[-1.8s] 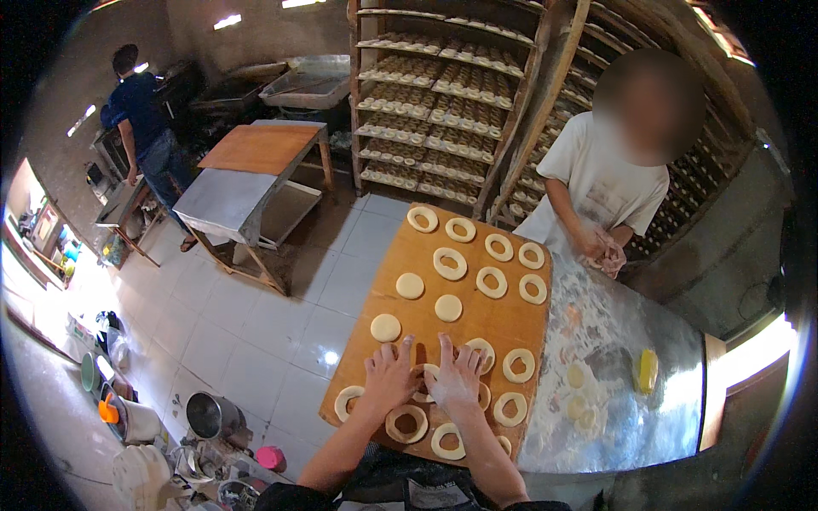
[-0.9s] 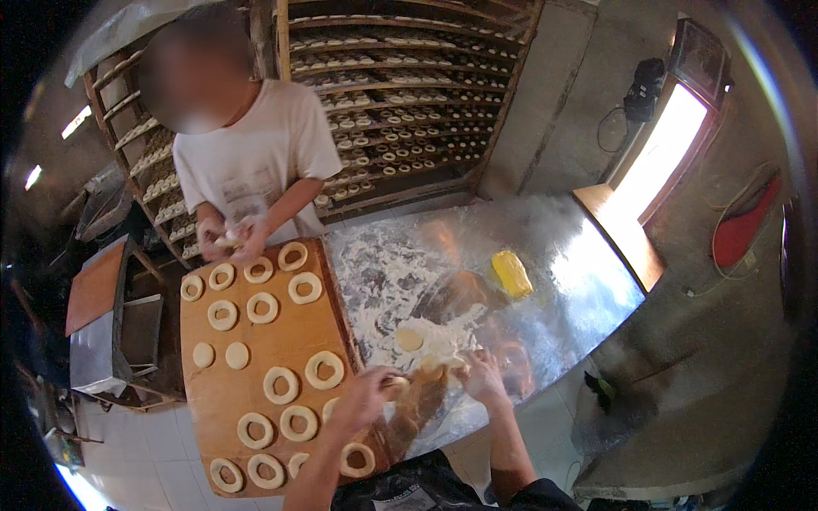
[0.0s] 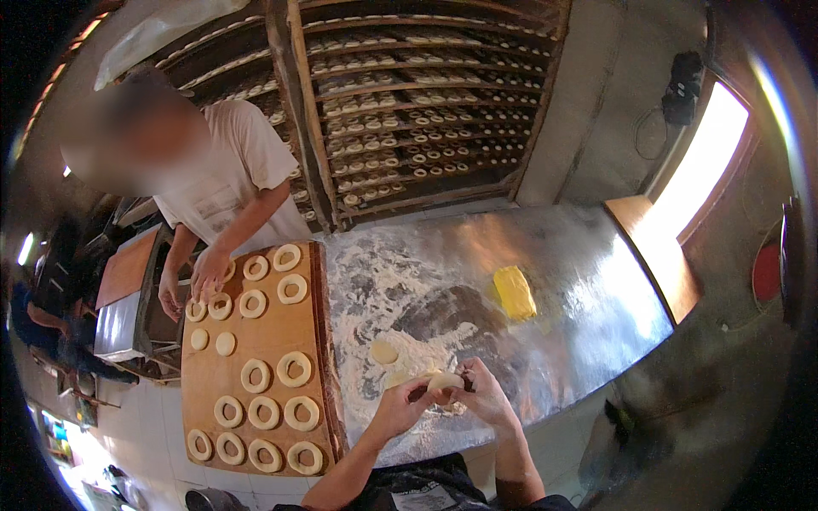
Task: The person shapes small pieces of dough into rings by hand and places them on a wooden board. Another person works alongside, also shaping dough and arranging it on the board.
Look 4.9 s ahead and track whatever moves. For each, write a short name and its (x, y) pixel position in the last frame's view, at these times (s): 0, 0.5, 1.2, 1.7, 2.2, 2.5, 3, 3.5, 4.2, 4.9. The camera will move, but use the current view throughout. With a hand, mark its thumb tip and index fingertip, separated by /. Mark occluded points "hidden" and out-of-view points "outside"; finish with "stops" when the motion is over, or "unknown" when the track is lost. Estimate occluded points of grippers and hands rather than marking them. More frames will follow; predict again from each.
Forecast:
pale dough piece: (444, 382) (398, 376) (262, 413) (201, 407) (195, 406) (204, 406) (197, 406) stops
pale dough piece: (395, 391) (395, 391) (395, 391) (395, 391) (395, 391) (395, 391) (395, 391) (424, 389) (387, 389) (281, 410)
left hand: (435, 391)/(429, 380) (385, 377)/(378, 354) (271, 396)/(271, 391) (210, 395)/(215, 389) (191, 380)/(181, 371) (215, 412)/(191, 388) (208, 399)/(193, 376) (399, 399)/(399, 391) (386, 393)/(378, 365) (290, 393)/(294, 388)
right hand: (447, 395)/(456, 373) (401, 379)/(403, 347) (294, 388)/(270, 384) (212, 385)/(213, 375) (188, 374)/(206, 357) (211, 399)/(210, 365) (314, 385)/(321, 368) (434, 391)/(440, 376) (404, 393)/(397, 366) (324, 390)/(294, 370)

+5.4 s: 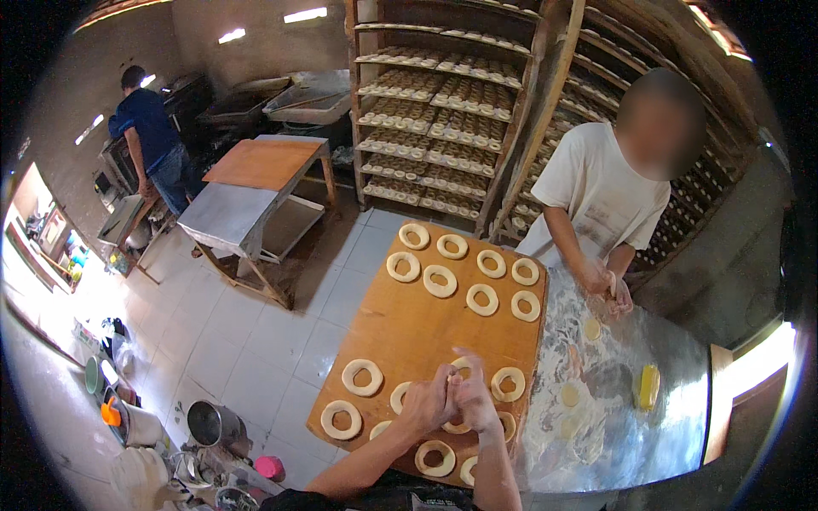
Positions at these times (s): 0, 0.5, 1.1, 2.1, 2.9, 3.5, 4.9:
pale dough piece: (458, 381) (448, 363) (429, 356) stops
pale dough piece: (566, 427) (566, 427) hidden (584, 429) (559, 427) (465, 383) (374, 340)
left hand: (456, 379)/(449, 373) (437, 337)/(430, 335) (412, 354)/(406, 325) (581, 439)/(578, 426) (549, 411)/(545, 397) (454, 376)/(449, 364) (421, 362)/(425, 346)
right hand: (467, 385)/(459, 375) (468, 332)/(453, 326) (431, 365)/(454, 335) (575, 431)/(598, 412) (580, 411)/(556, 392) (481, 378)/(463, 351) (539, 400)/(545, 392)

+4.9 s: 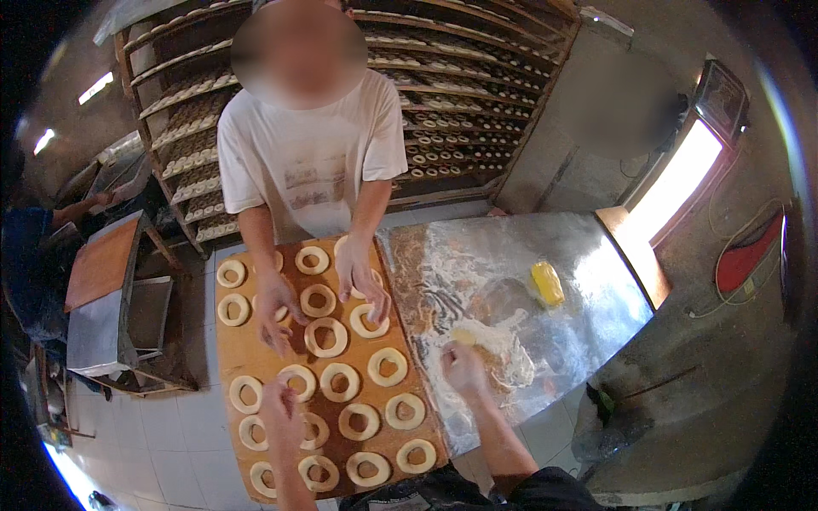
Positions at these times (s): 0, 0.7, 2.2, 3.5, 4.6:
pale dough piece: (463, 337) (483, 341) (320, 370) (280, 340) (275, 353)
left hand: (294, 392)/(288, 376) (479, 350)/(471, 351) (306, 358)/(304, 354) (274, 345)/(250, 319) (230, 502)/(224, 492)
right hand: (434, 360)/(437, 348) (485, 347)/(488, 318) (327, 346)/(315, 341) (302, 339)/(305, 302) (407, 400)/(404, 394)

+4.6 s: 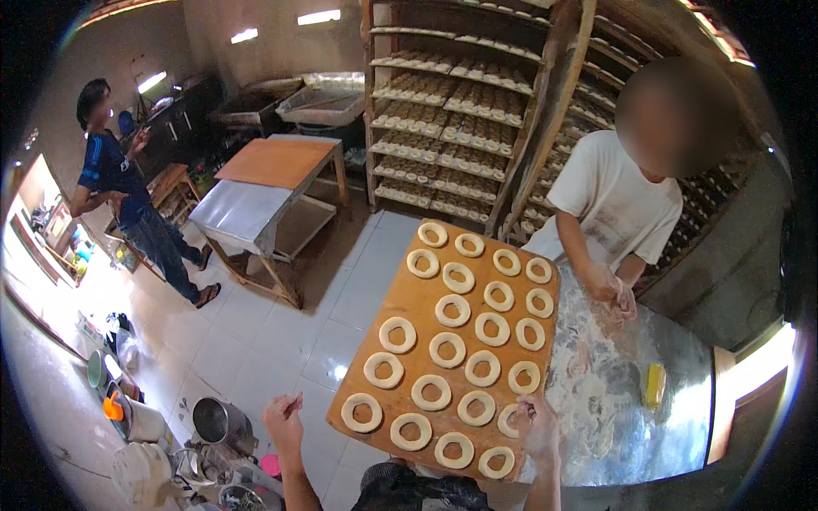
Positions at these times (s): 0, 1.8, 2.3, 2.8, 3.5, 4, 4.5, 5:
pale dough piece: hidden hidden hidden (490, 449) (591, 412) stops
pale dough piece: hidden hidden hidden (423, 424) (555, 430) stops
pale dough piece: hidden hidden hidden (432, 394) (432, 394) (432, 394) (422, 384) (486, 395)
pale dough piece: hidden hidden hidden (512, 402) (512, 402) (512, 402) (509, 402) (590, 386)
left hand: (292, 405)/(297, 394) outside (407, 481)/(403, 470) (448, 433)/(434, 418) (555, 439)/(563, 432) (553, 438)/(561, 418) (465, 391)/(454, 384) (535, 400)/(543, 388)
right hand: (524, 407)/(523, 401) (560, 499)/(559, 494) (526, 490)/(525, 483) (483, 451)/(497, 431) (593, 409)/(595, 401) (589, 403)/(602, 390) (508, 409)/(517, 395) (580, 392)/(582, 380)

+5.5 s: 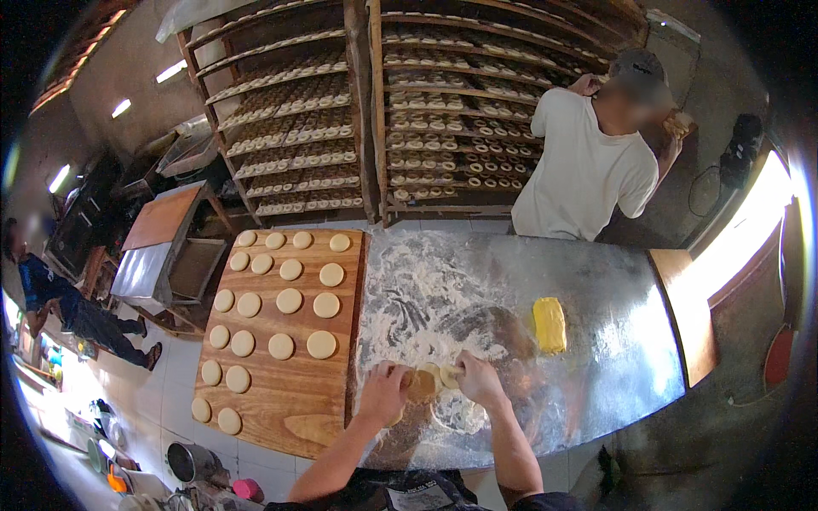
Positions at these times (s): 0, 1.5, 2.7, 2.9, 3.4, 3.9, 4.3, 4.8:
pale dough piece: (447, 376) (386, 418) (300, 437) (311, 425) (319, 430) (313, 434) stops
pale dough piece: (394, 413) (394, 413) (394, 413) (394, 413) (394, 413) (383, 414) (387, 417) (377, 408)
pale dough piece: (417, 383) (393, 376) stops
left hand: (402, 386)/(405, 372) (371, 414)/(369, 398) (312, 421)/(315, 415) (316, 410)/(314, 396) (321, 436)/(310, 402) (363, 419)/(355, 405) (389, 428)/(382, 411) (371, 414)/(367, 397)
right hand: (462, 373)/(463, 358) (401, 400)/(394, 387) (324, 422)/(322, 400) (331, 408)/(342, 395) (334, 431)/(355, 397) (387, 416)/(398, 403) (401, 403)/(414, 372) (393, 406)/(384, 390)

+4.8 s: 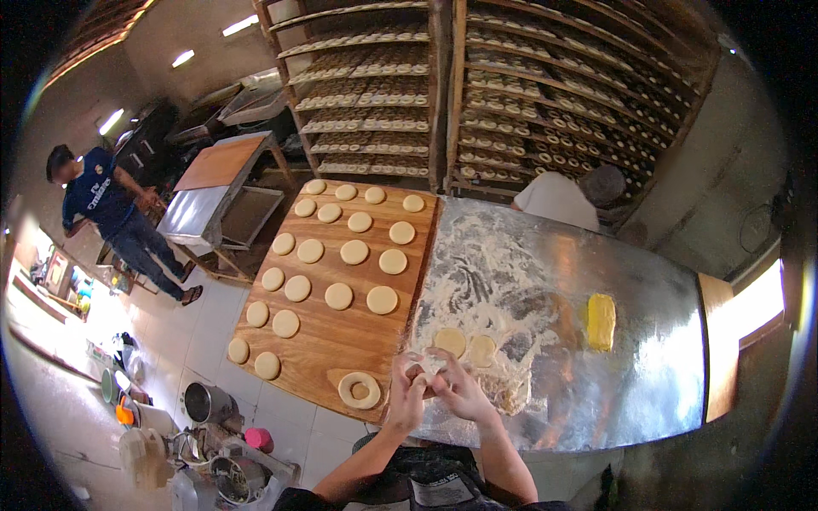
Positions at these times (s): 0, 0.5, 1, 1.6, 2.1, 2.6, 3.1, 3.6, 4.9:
pale dough piece: (431, 372) (421, 378) (393, 357) (377, 346) stops
pale dough piece: (449, 342) (449, 342) (449, 342) (449, 342) (451, 341) (447, 357) (426, 369) (376, 383) (314, 372)
left hand: (423, 377)/(421, 359) (406, 362)/(404, 360) (382, 339)/(382, 337) (371, 343)/(367, 311) (387, 347)/(379, 314) (449, 371)/(444, 353) (428, 365)/(428, 346) (375, 367)/(373, 361) (316, 372)/(304, 345)
right hand: (447, 372)/(439, 355) (454, 364)/(414, 342) (413, 336)/(396, 323) (388, 340)/(409, 309) (453, 348)/(467, 335) (466, 351)/(479, 322) (457, 350)/(442, 341) (382, 366)/(380, 341) (334, 371)/(350, 335)

